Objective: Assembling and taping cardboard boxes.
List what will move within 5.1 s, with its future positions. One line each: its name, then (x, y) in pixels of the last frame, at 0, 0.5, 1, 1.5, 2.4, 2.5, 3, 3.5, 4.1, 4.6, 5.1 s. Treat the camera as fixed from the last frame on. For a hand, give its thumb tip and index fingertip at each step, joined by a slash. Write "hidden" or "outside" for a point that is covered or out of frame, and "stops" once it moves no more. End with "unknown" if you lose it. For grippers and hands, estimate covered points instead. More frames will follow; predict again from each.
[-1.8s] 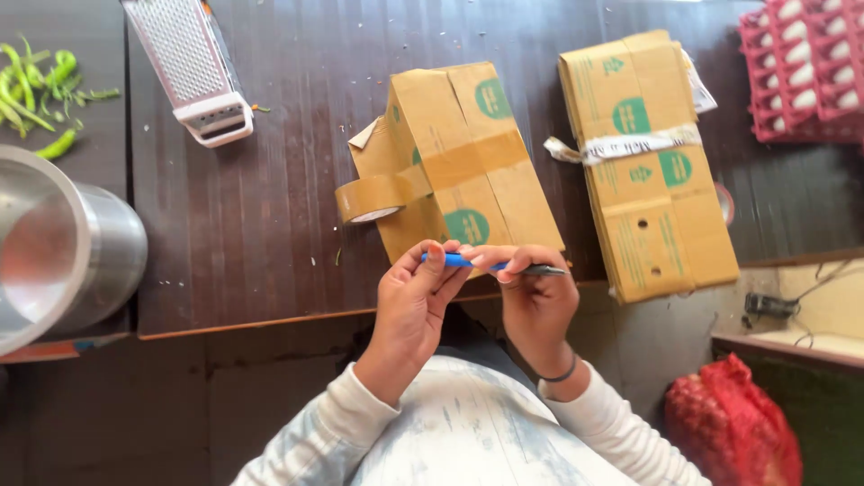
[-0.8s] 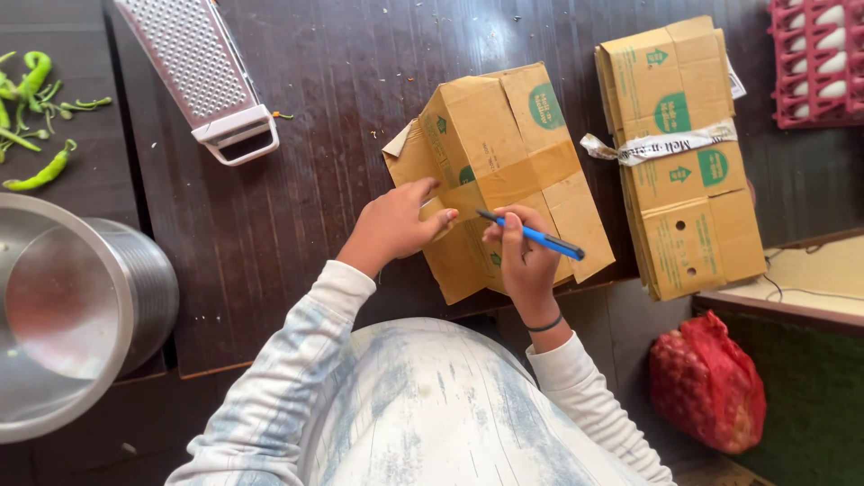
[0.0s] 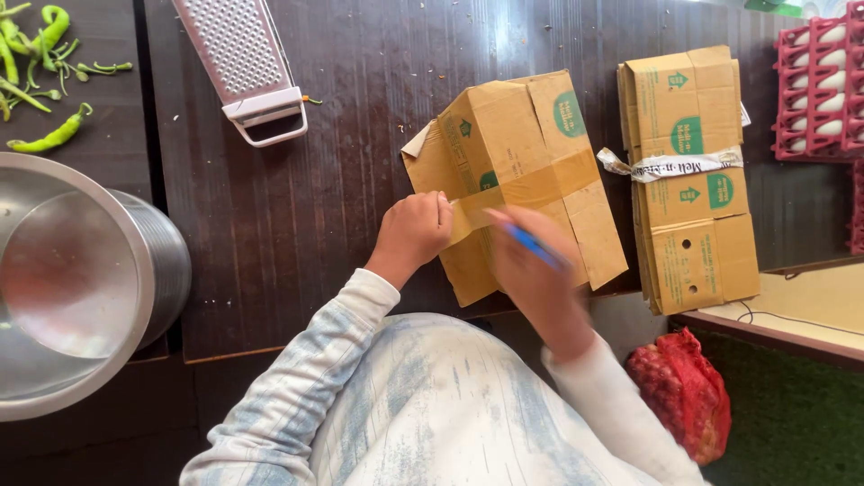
stained cardboard box: (513, 186) (513, 186) (513, 186) (513, 186) (513, 186) (513, 186) (513, 186) (513, 186) (511, 177) (510, 182) (543, 163)
brown packing tape roll: (445, 221) (442, 220) (446, 226) (426, 237) (389, 254) (387, 253) (388, 259) (289, 253) stops
blue pen: (529, 243) (600, 247) (590, 206) (494, 264) (470, 256) (468, 256) (466, 251) (551, 269) (587, 233) (615, 240) (662, 165)
left hand: (442, 199)/(435, 219) (460, 206)/(439, 189) (448, 207)/(450, 194) (436, 275)/(434, 195) (434, 296)/(398, 214) (431, 294)/(395, 217) (426, 290)/(372, 221) (353, 275)/(311, 221) (544, 247)/(500, 186) (515, 234)/(464, 200) (561, 198)/(517, 146)
right hand: (497, 218)/(501, 216) (548, 214)/(547, 212) (552, 188)/(545, 190) (472, 267)/(469, 252) (446, 269)/(459, 271) (446, 274)/(458, 273) (441, 267)/(449, 270) (512, 258)/(530, 269) (560, 219)/(567, 229) (584, 223)/(596, 223) (639, 150)/(629, 133)

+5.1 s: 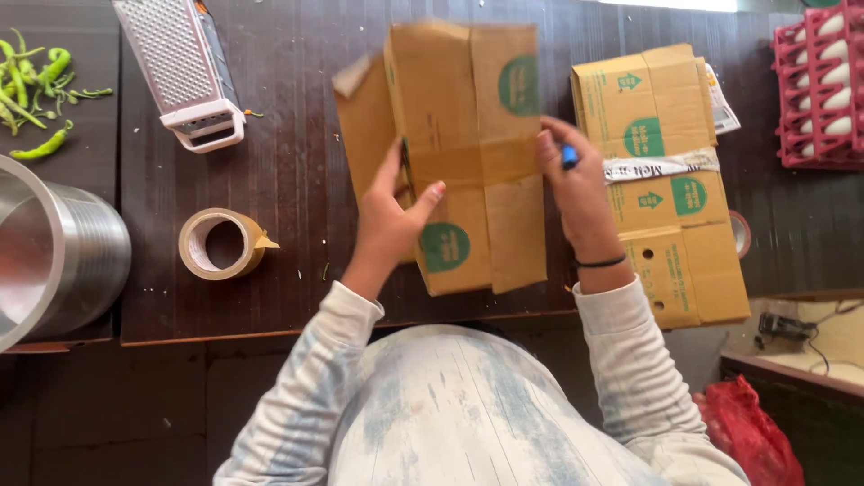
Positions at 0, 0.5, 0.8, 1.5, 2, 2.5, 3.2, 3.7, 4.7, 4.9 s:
stained cardboard box: (452, 159) (434, 202) (433, 208) (442, 204) (438, 199) (440, 205) (463, 131) (418, 151) stops
blue pen: (568, 155) (514, 196) (525, 152) (505, 101) (459, 238) (456, 228) (650, 171) (529, 229) (498, 184) (487, 189)
left hand: (439, 185)/(402, 136) (420, 190)/(374, 145) (416, 121)/(390, 70) (432, 116)/(423, 94) (433, 115)/(424, 88) (435, 118)/(429, 85) (295, 110)/(350, 92) (311, 196)/(339, 191) (382, 169)/(339, 120) (362, 172)/(344, 121)
right hand: (535, 139)/(535, 125) (482, 192)/(505, 169) (486, 158)/(507, 129) (470, 105)/(479, 93) (438, 238)/(440, 204) (434, 233)/(440, 193) (639, 147)/(615, 103) (505, 212)/(507, 195) (470, 172)/(480, 158) (463, 174)/(474, 162)

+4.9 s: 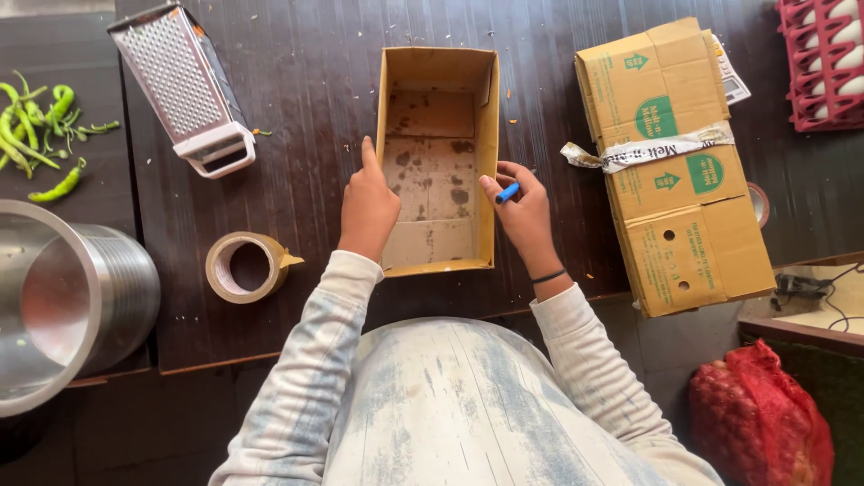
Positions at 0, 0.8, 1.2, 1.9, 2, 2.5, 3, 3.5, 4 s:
stained cardboard box: (436, 162) (563, 192) outside outside stops
blue pen: (509, 192) (638, 343) outside outside outside (805, 263) (777, 308) (808, 317) (785, 324)
cardboard box with green logos: (672, 167) (672, 167) (672, 167) (672, 167) (672, 167) (686, 158) (679, 178) (709, 194) (707, 195)
tied bundle of flattened boxes: (672, 167) (672, 167) (672, 167) (672, 167) (672, 167) (666, 160) (659, 171) (643, 191) (621, 197)
left hand: (382, 185)/(360, 137) (432, 189)/(439, 169) (632, 221)/(630, 218) (726, 169)/(719, 153) (713, 163)/(707, 140) (683, 138)/(668, 136) (680, 132)/(664, 134) (681, 142)/(671, 139) (710, 136)/(707, 131)
right hand: (484, 179)/(492, 165) (644, 322)/(650, 306) outside outside outside (760, 258)/(784, 245) (761, 286)/(767, 285) (780, 294)/(794, 292) (758, 302)/(769, 300)

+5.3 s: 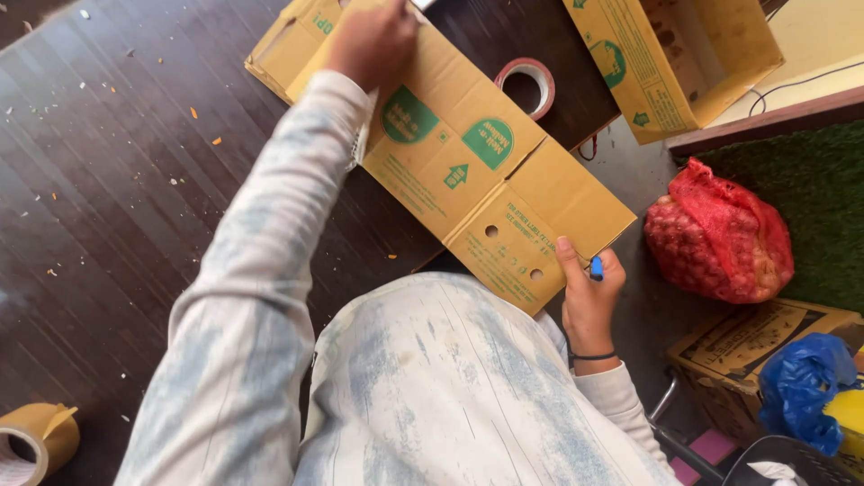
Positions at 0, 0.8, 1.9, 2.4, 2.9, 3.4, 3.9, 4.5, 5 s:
blue pen: (597, 267) (651, 237) (666, 257) (535, 271) (347, 291) (241, 282) (163, 325) stops
cardboard box with green logos: (466, 155) (490, 168) (510, 172) (685, 211) (202, 206) (90, 304) (57, 296) (134, 275) (127, 253)
tied bundle of flattened boxes: (385, 128) (371, 129) (373, 102) (396, 110) (402, 115) stops
left hand: (403, 30)/(398, 30) (355, 140)/(370, 90) (377, 159)/(359, 97) (369, 130)/(361, 88) (231, 267)/(168, 222) (85, 418)/(44, 367) (78, 415)/(15, 378) (70, 426)/(11, 394) (89, 387)/(56, 403)
right hand: (564, 242)/(568, 238) (623, 217)/(628, 211) (644, 229)/(650, 223) (689, 205)/(706, 189) (347, 284)/(353, 270) (275, 293)/(266, 287) (102, 372)/(81, 325) (82, 253)/(104, 249) (82, 247)/(58, 209)

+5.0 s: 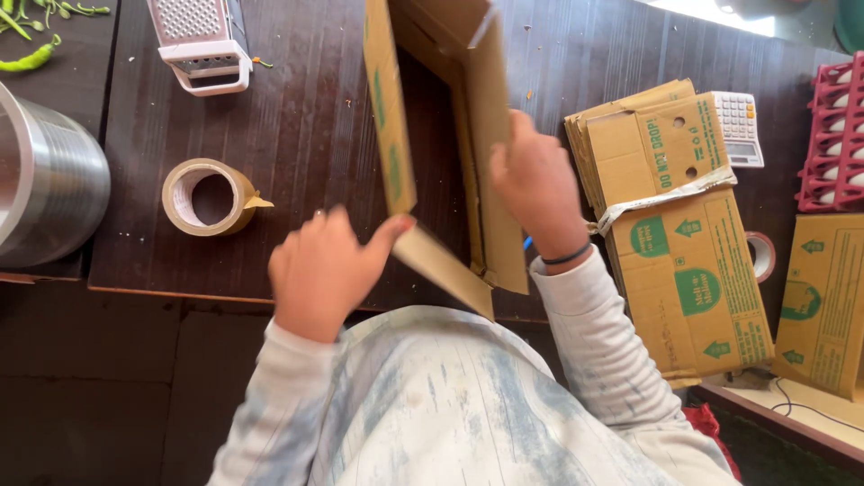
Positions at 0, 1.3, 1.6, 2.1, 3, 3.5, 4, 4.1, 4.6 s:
cardboard box with green logos: (445, 155) (433, 171) (450, 163) (446, 164) (461, 179) (458, 175) (466, 177) (466, 181) (451, 175)
left hand: (405, 232)/(349, 217) (362, 242)/(397, 220) (402, 298)/(399, 292) (424, 248)/(405, 211) (381, 266)/(382, 183) (436, 263)/(427, 182) (449, 218)/(469, 155) (467, 246)/(482, 208) (469, 259)/(476, 226)
right hand: (498, 144)/(510, 110) (527, 175)/(553, 94) (558, 154)/(543, 63) (490, 76)/(489, 21) (484, 135)/(500, 62) (488, 102)/(480, 41) (527, 187)/(530, 125) (532, 198)/(535, 138) (505, 197)/(519, 147)

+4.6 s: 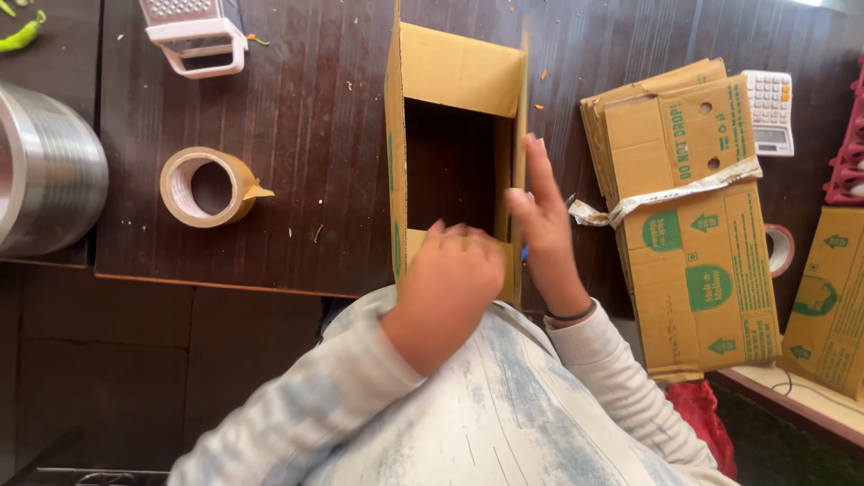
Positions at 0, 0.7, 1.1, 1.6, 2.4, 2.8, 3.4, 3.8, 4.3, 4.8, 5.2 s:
brown packing tape roll: (207, 186) (207, 186) (207, 186) (207, 186) (207, 186) (207, 186) (203, 186) (214, 192) (495, 157) (477, 184) (483, 187)
left hand: (472, 257)/(481, 222) (457, 208)/(423, 148) (451, 219)/(433, 166) (448, 212)/(431, 160) (445, 214)/(428, 164) (438, 217)/(445, 183) (470, 231)/(461, 184) (457, 217)/(460, 202) (490, 204)/(457, 121) (461, 198)/(454, 157) (467, 189)/(457, 157)
right hand: (512, 194)/(530, 139) (473, 196)/(514, 147) (473, 200)/(515, 152) (471, 203)/(511, 153) (476, 208)/(501, 158) (415, 194)/(394, 152) (263, 192)/(268, 192) (241, 170)/(260, 170) (561, 158)/(543, 155) (540, 181)/(528, 198) (554, 178)/(548, 187)

